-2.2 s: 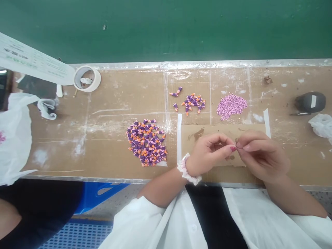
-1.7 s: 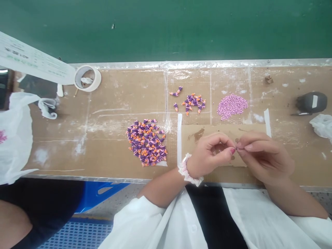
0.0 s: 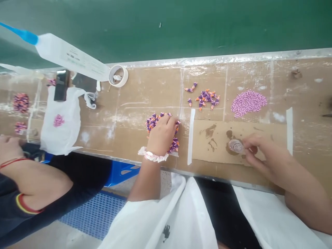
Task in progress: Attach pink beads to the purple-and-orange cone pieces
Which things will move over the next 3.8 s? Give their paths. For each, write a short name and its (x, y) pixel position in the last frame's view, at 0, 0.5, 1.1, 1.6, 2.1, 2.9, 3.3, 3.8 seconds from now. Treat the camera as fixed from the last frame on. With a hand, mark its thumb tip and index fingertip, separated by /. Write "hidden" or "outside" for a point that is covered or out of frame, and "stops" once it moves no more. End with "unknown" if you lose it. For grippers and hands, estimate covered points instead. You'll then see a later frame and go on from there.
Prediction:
purple-and-orange cone piece: hidden (224, 135) (238, 141) (238, 144) (242, 152) (241, 151) (211, 104) hidden
small pink bead: (243, 147) (236, 146) (254, 147) (253, 148) (246, 153) (243, 153) hidden hidden
left hand: (176, 125)/(178, 127) (229, 143)/(221, 138) (242, 143)/(235, 140) (242, 144)/(234, 140) (247, 150)/(235, 146) (247, 151)/(235, 149) (213, 104)/(210, 97) (218, 116)/(215, 108)
right hand: (247, 150)/(245, 152) (242, 153)/(236, 153) (256, 152)/(265, 154) (253, 147)/(263, 145) (250, 155)/(256, 154) (246, 156)/(243, 157) (256, 118)/(252, 121) (246, 115)/(244, 118)

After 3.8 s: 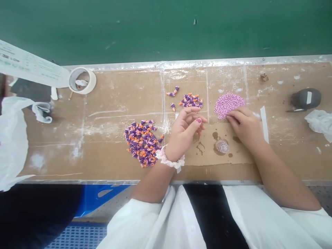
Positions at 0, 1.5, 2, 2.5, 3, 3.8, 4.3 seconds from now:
small pink bead: hidden (232, 143) (232, 142) (234, 145) (236, 144) (221, 147) (230, 149)
left hand: (202, 120)/(199, 112) (232, 145)/(232, 147) (234, 142)/(227, 146) (234, 145)/(229, 148) (234, 144)/(230, 143) (162, 141)/(161, 142) (190, 139)/(185, 144)
right hand: (229, 116)/(227, 118) (234, 141)/(235, 146) (234, 147)/(241, 146) (235, 147)/(241, 148) (237, 148)/(245, 146) (230, 154)/(221, 153) (234, 153)/(233, 154)

